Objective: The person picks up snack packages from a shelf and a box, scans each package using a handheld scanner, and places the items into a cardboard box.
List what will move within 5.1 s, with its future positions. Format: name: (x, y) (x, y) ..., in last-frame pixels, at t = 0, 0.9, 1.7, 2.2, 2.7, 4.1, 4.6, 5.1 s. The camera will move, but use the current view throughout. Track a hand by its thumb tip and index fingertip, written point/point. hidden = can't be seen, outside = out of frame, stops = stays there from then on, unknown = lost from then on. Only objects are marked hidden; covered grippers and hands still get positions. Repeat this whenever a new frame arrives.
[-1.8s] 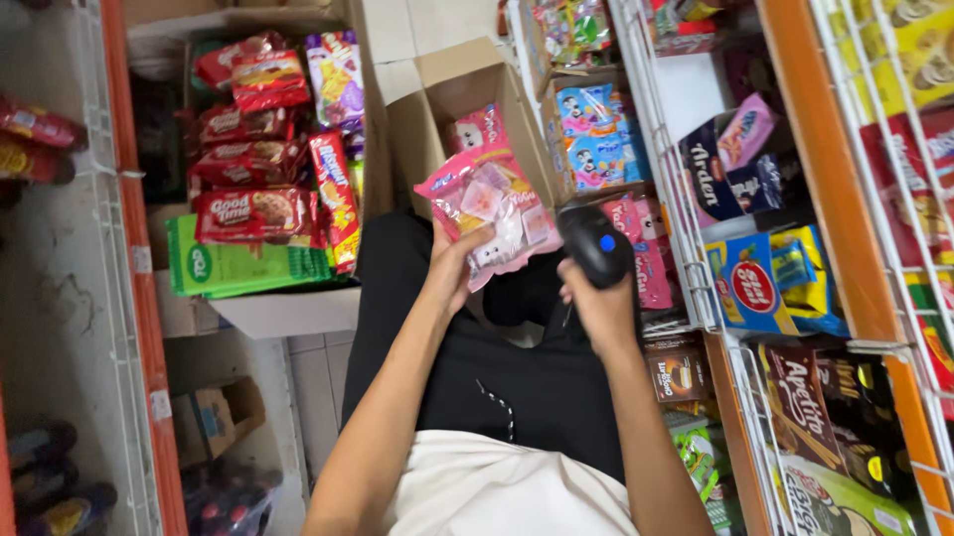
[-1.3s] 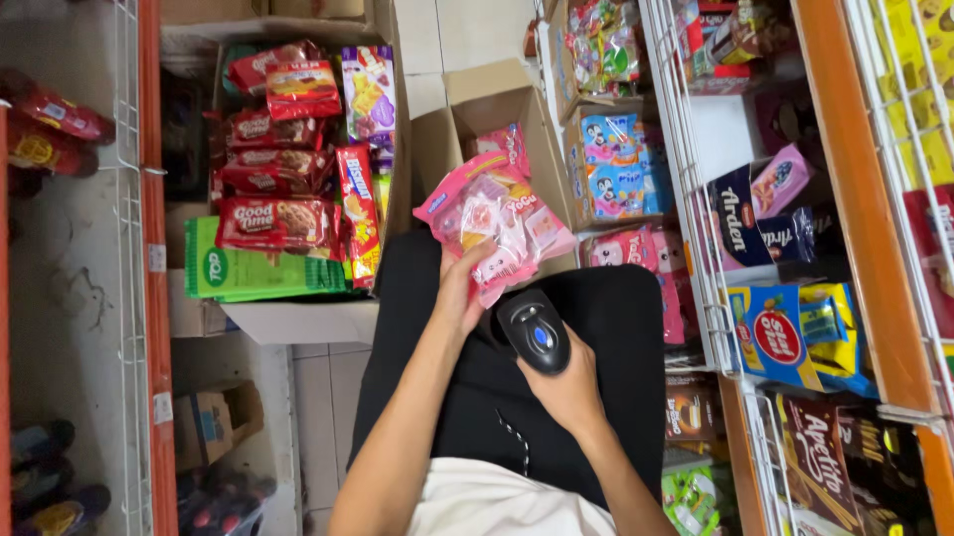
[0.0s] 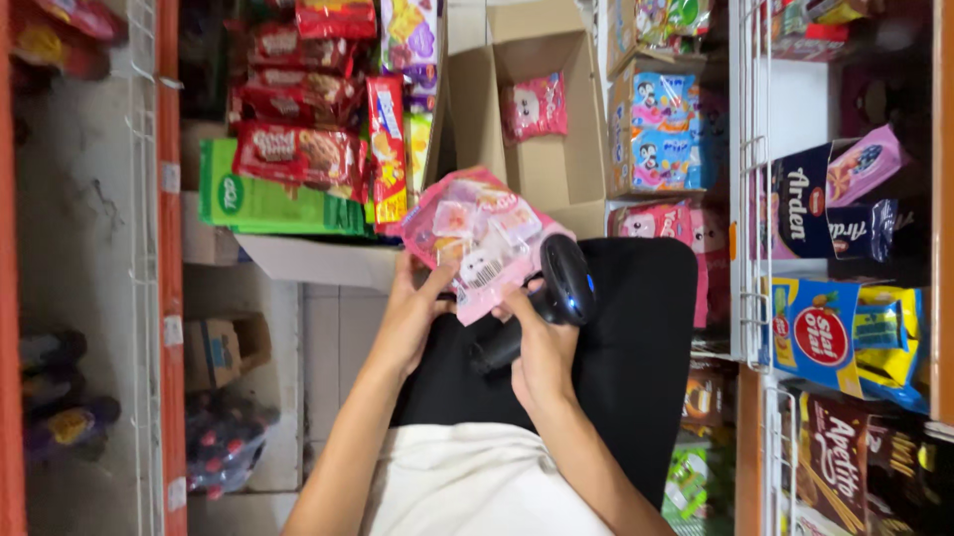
black handheld barcode scanner: (558, 290) (543, 386) (544, 391) (538, 386) (542, 406) (558, 391) (540, 397) (585, 294)
left hand: (450, 265)/(438, 242) (481, 326)/(413, 260) (463, 333)/(492, 289) (469, 343)/(488, 310) (478, 333)/(472, 315) (492, 312)/(477, 274) (485, 324)/(476, 283) (466, 309)/(430, 270)
right hand: (507, 291)/(534, 282) (525, 408)/(534, 379) (527, 412)/(536, 391) (525, 408)/(532, 385) (528, 427)/(537, 394) (544, 417)/(557, 390) (525, 417)/(536, 380) (555, 290)/(567, 288)

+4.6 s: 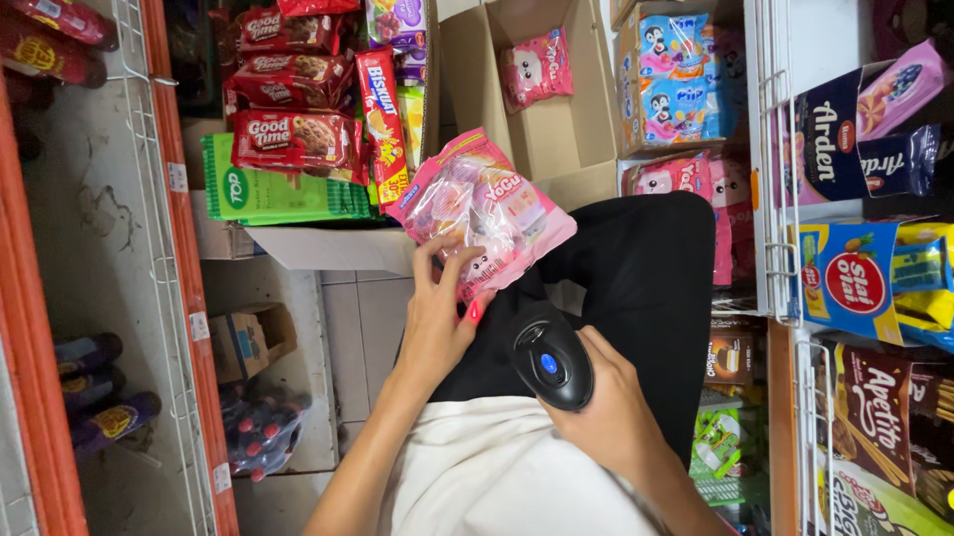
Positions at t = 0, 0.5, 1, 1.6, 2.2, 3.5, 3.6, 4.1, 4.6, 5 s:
pink YoGu snack bag: (481, 213) (483, 217) (481, 212) (485, 215) (482, 226) (467, 231) (467, 232) (605, 89) (708, 149) (689, 174)
black handheld barcode scanner: (552, 362) (595, 254) (616, 229) (625, 238) (634, 236) (561, 194) (559, 196) (732, 157) (762, 254) (778, 243)
left hand: (492, 293)/(479, 251) (472, 279)/(431, 242) (471, 277)/(411, 234) (478, 283)/(410, 245) (479, 309)/(449, 268) (438, 273)/(386, 230) (427, 231)/(402, 216) (636, 70)/(601, 16) (714, 167)/(707, 142) (722, 218)/(721, 183)
right hand: (537, 383)/(546, 345) (563, 253)/(576, 250) (573, 228)/(596, 223) (576, 238)/(601, 229) (595, 253)/(603, 240) (540, 219)/(543, 219) (537, 223)/(539, 223) (694, 165)/(695, 156) (726, 249)/(734, 244) (739, 243)/(750, 236)

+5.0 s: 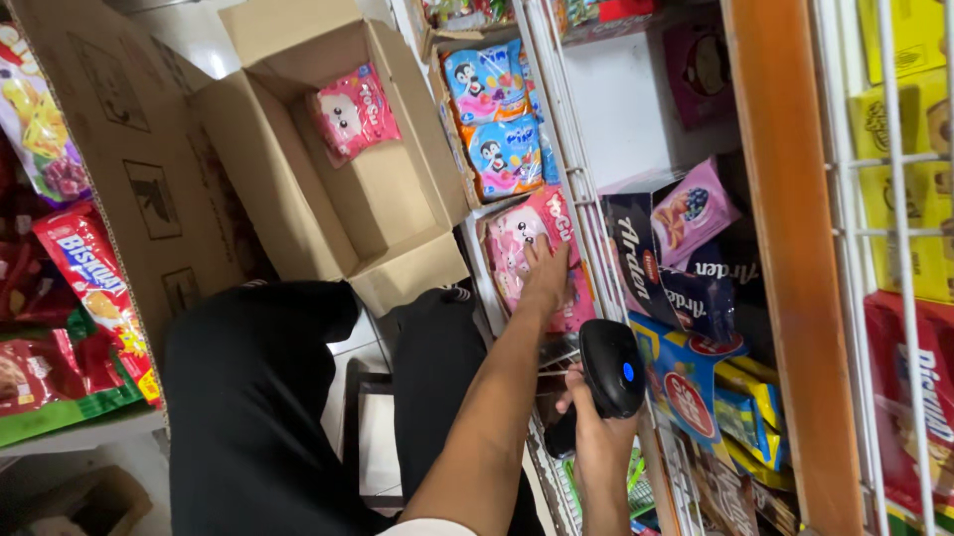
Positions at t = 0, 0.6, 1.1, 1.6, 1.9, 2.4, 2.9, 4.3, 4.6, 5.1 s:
pink YoGu snack bag: (353, 113) (353, 113) (359, 115) (357, 125) (336, 107) (350, 154) (383, 492) outside outside outside
black handheld barcode scanner: (610, 371) (479, 164) (479, 167) (516, 200) (486, 169) (474, 267) outside outside outside outside
left hand: (574, 282)/(566, 243) (375, 158)/(369, 151) (389, 150)/(380, 136) (399, 145)/(389, 141) (368, 132)/(348, 129) (297, 241)/(282, 213) outside outside outside outside
right hand: (572, 376)/(583, 362) (446, 182)/(454, 171) (444, 190)/(449, 176) (462, 218)/(468, 199) (453, 196)/(465, 162) (438, 283)/(444, 268) outside outside outside outside

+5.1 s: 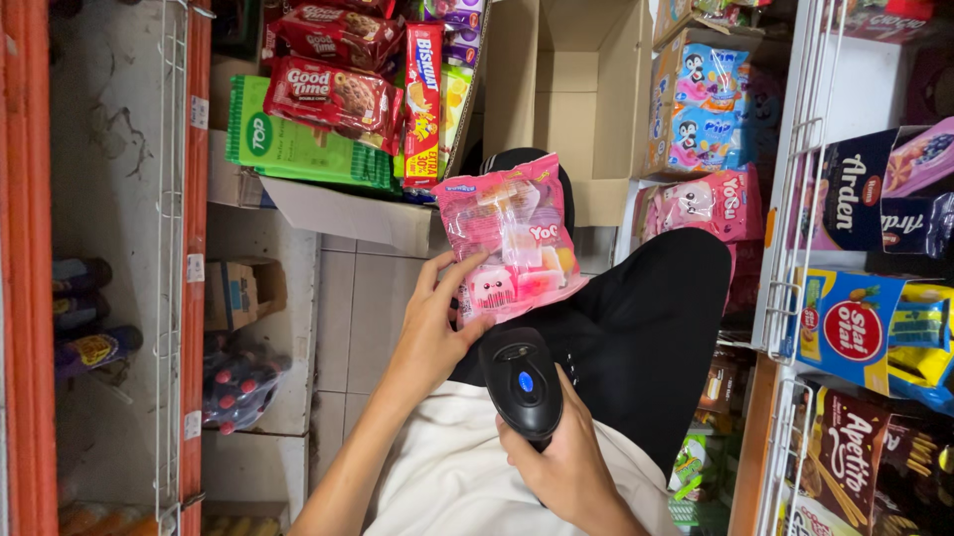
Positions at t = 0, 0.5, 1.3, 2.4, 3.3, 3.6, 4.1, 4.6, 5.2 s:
pink YoGu snack bag: (507, 241) (509, 241) (512, 228) (499, 232) (652, 181) (648, 156) (693, 217) (716, 180) (716, 180)
black handheld barcode scanner: (523, 383) (541, 362) (552, 331) (584, 263) (713, 156) (688, 140) (728, 180) (701, 257) (686, 262)
left hand: (492, 322)/(486, 254) (491, 304)/(485, 257) (493, 320)/(491, 258) (492, 221)/(499, 195) (659, 210)/(696, 177) (637, 205)/(665, 171) (602, 149)/(600, 146) (620, 150)/(622, 148) (614, 165)/(615, 162)
right hand: (499, 420)/(507, 393) (515, 389)/(542, 350) (524, 367)/(543, 349) (558, 289)/(569, 281) (682, 144)/(683, 158) (653, 155)/(662, 150) (708, 199)/(742, 176) (701, 286)/(722, 264) (677, 287)/(709, 272)

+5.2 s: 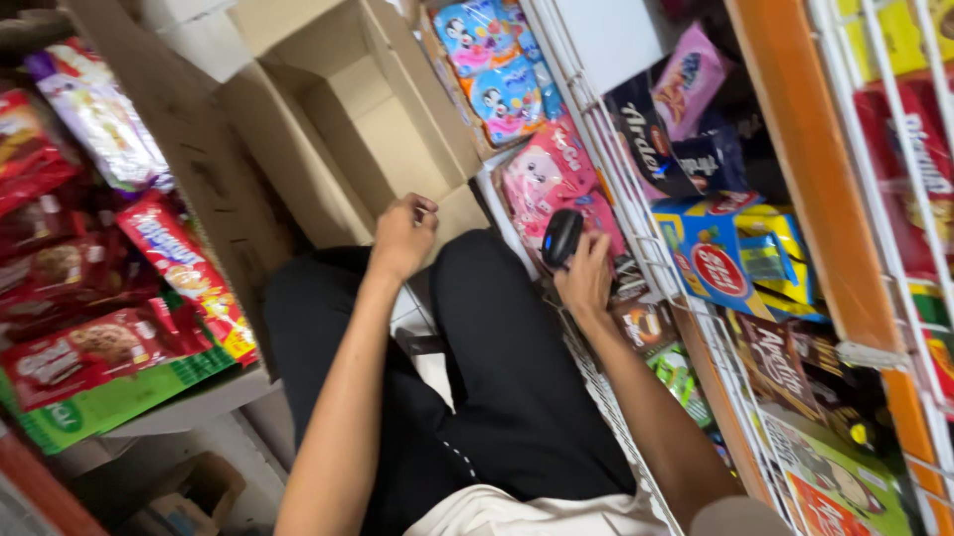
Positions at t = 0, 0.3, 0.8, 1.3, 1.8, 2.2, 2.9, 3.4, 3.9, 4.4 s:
black handheld barcode scanner: (560, 238) (544, 238) (555, 227) (493, 96) (474, 148) (504, 91) (509, 71) (512, 65) (509, 63) (470, 77)
small cardboard box: (355, 116) (355, 116) (355, 116) (355, 116) (350, 117) (360, 139) (347, 127) (350, 118) (351, 120) (347, 111)
left hand: (428, 214)/(428, 206) (430, 216)/(429, 208) (348, 165)/(417, 156) (323, 178)/(328, 159) (404, 200)/(390, 189) (490, 178)/(484, 164) (453, 200)/(450, 194) (434, 217)/(443, 181) (450, 229)/(460, 199) (401, 158)/(396, 139)
right hand: (567, 265)/(585, 238) (548, 248)/(551, 228) (550, 249)/(555, 236) (492, 148)/(497, 125) (461, 176)/(467, 168) (484, 117)/(487, 106) (485, 103)/(485, 91) (487, 98)/(488, 89) (485, 97)/(486, 88) (454, 110)/(453, 109)

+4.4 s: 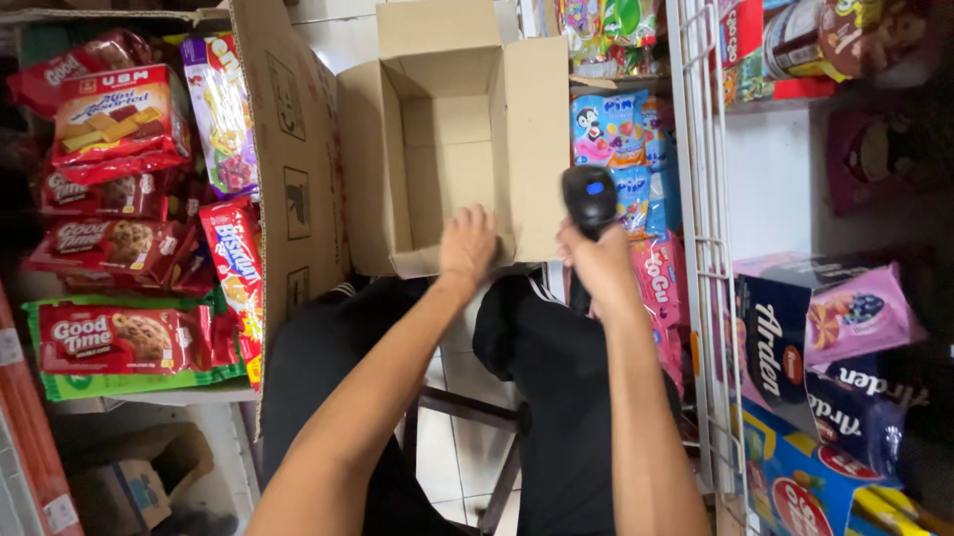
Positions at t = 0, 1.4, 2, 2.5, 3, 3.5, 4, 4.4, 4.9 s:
black handheld barcode scanner: (590, 201) (447, 257) (454, 267) (430, 264) (455, 262) (459, 265) (477, 261) (476, 258) (496, 272)
small cardboard box: (447, 156) (461, 147) (459, 139) (458, 155) (446, 142) (431, 149) (451, 155) (453, 137) (468, 137)
left hand: (484, 232)/(486, 212) (404, 102)/(401, 75) (551, 149)/(577, 89) (583, 129)/(531, 80) (497, 119)/(465, 92) (422, 130)/(378, 104) (404, 162)/(364, 173) (396, 136)/(350, 121) (443, 188)/(427, 139)
right hand: (561, 227)/(560, 225) (461, 291)/(471, 261) (473, 291)/(474, 267) (444, 304)/(458, 283) (474, 287)/(471, 275) (464, 288)/(475, 266) (482, 289)/(494, 264) (482, 283)/(494, 258) (511, 288)/(511, 274)

